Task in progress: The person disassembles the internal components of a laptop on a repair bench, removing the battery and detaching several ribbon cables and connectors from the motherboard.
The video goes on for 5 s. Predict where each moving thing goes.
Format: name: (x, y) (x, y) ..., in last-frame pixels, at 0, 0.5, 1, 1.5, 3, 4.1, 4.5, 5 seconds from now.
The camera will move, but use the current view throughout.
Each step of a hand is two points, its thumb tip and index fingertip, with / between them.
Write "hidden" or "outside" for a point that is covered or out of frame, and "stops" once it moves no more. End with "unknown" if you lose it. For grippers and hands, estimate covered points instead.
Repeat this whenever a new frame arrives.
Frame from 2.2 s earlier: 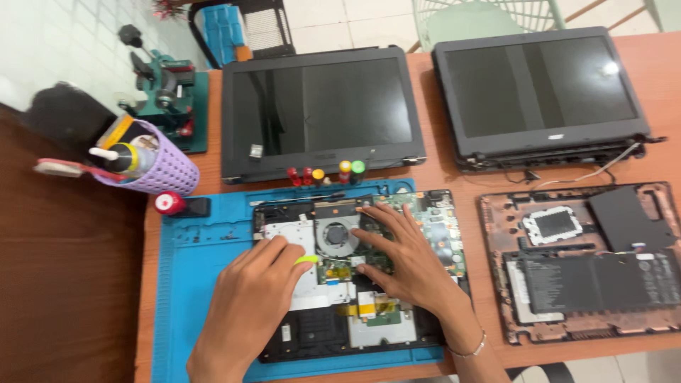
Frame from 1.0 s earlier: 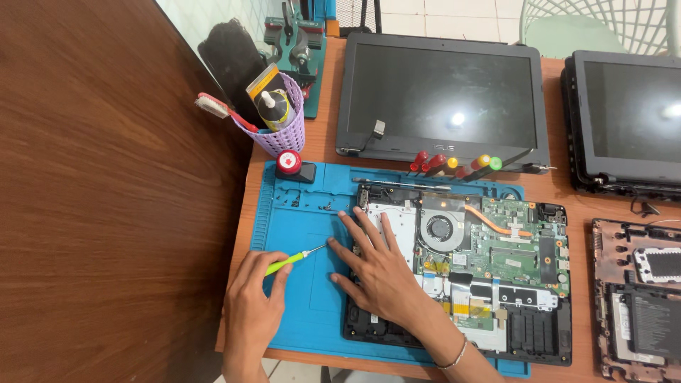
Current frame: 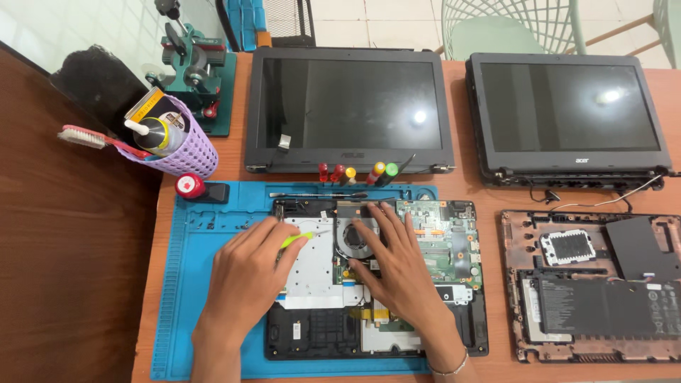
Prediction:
lime green precision screwdriver: (302, 237) (318, 224) hidden hidden hidden hidden hidden (250, 249)
left hand: (303, 242)/(292, 238) (322, 225)/(314, 221) (338, 209)/(344, 199) (339, 222)/(346, 205) (331, 221)/(333, 209) (334, 219)/(334, 207) (323, 220)/(326, 209) (246, 253)/(238, 246)
right hand: (350, 262)/(356, 221) (351, 256)/(358, 213) (352, 256)/(361, 213) (353, 254)/(362, 213) (356, 256)/(364, 216) (356, 258)/(357, 220) (355, 258)/(356, 222) (341, 267)/(339, 229)

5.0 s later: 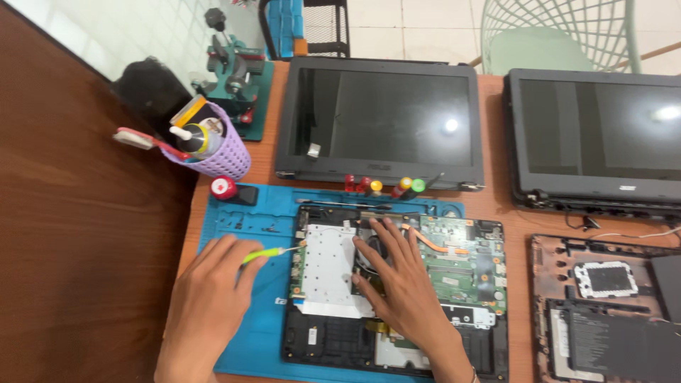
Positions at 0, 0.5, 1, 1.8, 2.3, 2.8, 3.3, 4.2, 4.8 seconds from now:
lime green precision screwdriver: (267, 253) (227, 280) (220, 283) (315, 253) (344, 251) (337, 246) (331, 244) stops
left hand: (263, 257)/(255, 249) (220, 287)/(214, 278) (214, 291)/(209, 283) (303, 264)/(306, 273) (331, 262)/(334, 269) (325, 255)/(338, 266) (319, 251)/(339, 267) stops
right hand: (354, 278)/(355, 240) (272, 301)/(268, 258) (262, 299)/(259, 262) (391, 285)/(401, 247) (391, 289)/(403, 248) (386, 292)/(402, 246) (388, 292)/(404, 246) stops

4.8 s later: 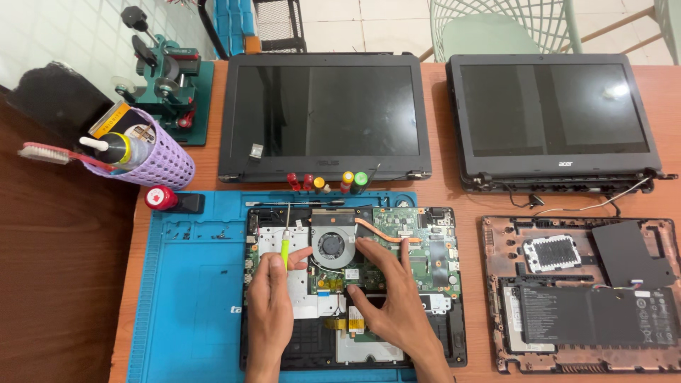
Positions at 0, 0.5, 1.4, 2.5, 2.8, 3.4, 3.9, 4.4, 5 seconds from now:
lime green precision screwdriver: (285, 246) (303, 245) (387, 244) hidden hidden hidden hidden hidden hidden
left hand: (273, 256)/(299, 265) (293, 257)/(302, 263) (384, 249)/(375, 242) (387, 259)/(407, 229) (398, 257)/(412, 242) (399, 255)/(413, 234) (396, 254)/(416, 232) (388, 257)/(407, 233) (381, 260)/(400, 232)
right hand: (352, 290)/(361, 240) (365, 286)/(371, 243) (414, 253)/(417, 227) (420, 252)/(420, 230) (422, 256)/(420, 231) (423, 257)/(420, 227) (424, 257)/(421, 228) (425, 258)/(420, 231) (422, 254)/(422, 232)

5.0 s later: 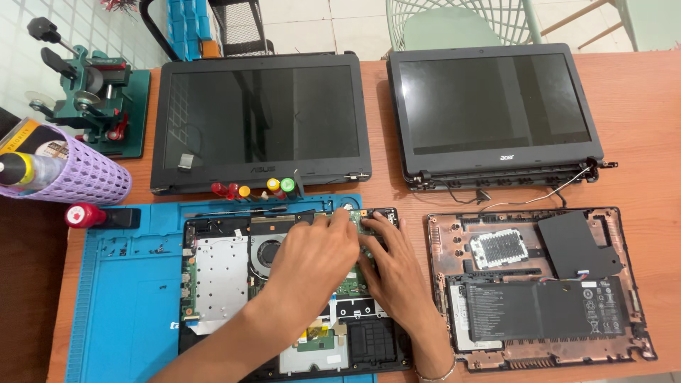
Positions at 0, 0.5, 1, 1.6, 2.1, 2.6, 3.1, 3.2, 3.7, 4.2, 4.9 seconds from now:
left hand: (314, 266)/(332, 237) (317, 254)/(324, 239) (320, 264)/(336, 239) (318, 267)/(334, 234) (317, 259)/(327, 243) (317, 274)/(338, 240) (317, 276)/(344, 238) (314, 265)/(331, 231) (310, 265)/(321, 249) (314, 270)/(333, 234) (258, 284)/(254, 270)
right hand: (360, 257)/(358, 236) (358, 257)/(357, 241) (361, 263)/(357, 236) (359, 261)/(356, 237) (358, 261)/(354, 240) (358, 266)/(351, 244) (359, 270)/(348, 245) (358, 269)/(348, 253) (356, 271)/(348, 258) (356, 272)/(348, 259) (347, 269)/(339, 256)

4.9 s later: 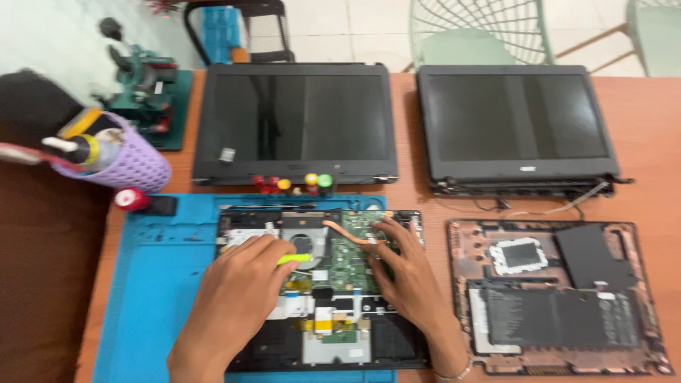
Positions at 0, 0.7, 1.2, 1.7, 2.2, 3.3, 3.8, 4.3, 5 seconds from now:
lime green precision screwdriver: (298, 257) (153, 309) (153, 305) (151, 302) (244, 270) (379, 238) hidden hidden hidden
left hand: (293, 266)/(289, 253) (145, 319)/(138, 312) (148, 316)/(145, 307) (143, 312)/(137, 305) (239, 277)/(233, 266) (382, 241)/(377, 233) (395, 246)/(409, 220) (391, 261)/(412, 232) (386, 261)/(407, 231)
right hand: (371, 261)/(365, 247) (213, 313)/(204, 276) (196, 310)/(193, 276) (222, 296)/(214, 260) (334, 278)/(335, 247) (394, 265)/(399, 244) (395, 265)/(404, 239) (398, 269)/(410, 235) (398, 269)/(411, 233)

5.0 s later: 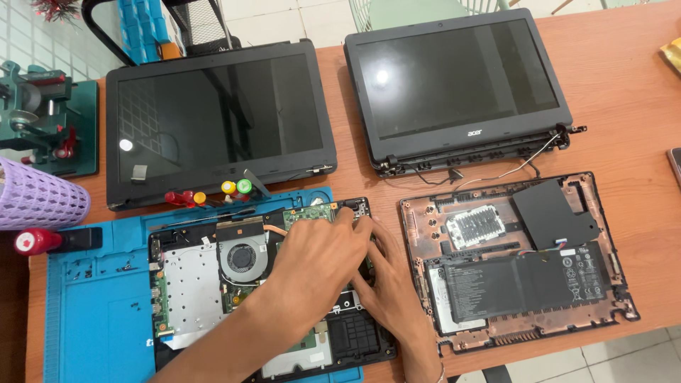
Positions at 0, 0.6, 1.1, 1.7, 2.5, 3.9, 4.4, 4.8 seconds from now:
left hand: (328, 268)/(345, 232) (327, 270)/(345, 233) (328, 270)/(344, 234) (329, 261)/(333, 230) (320, 267)/(334, 241) (328, 268)/(346, 237) (323, 262)/(330, 243) (319, 262)/(329, 239)
right hand: (349, 271)/(357, 231) (349, 273)/(356, 233) (348, 273)/(355, 235) (347, 272)/(355, 242) (346, 274)/(352, 237) (348, 276)/(354, 241) (346, 276)/(352, 248) (345, 275)/(352, 246)

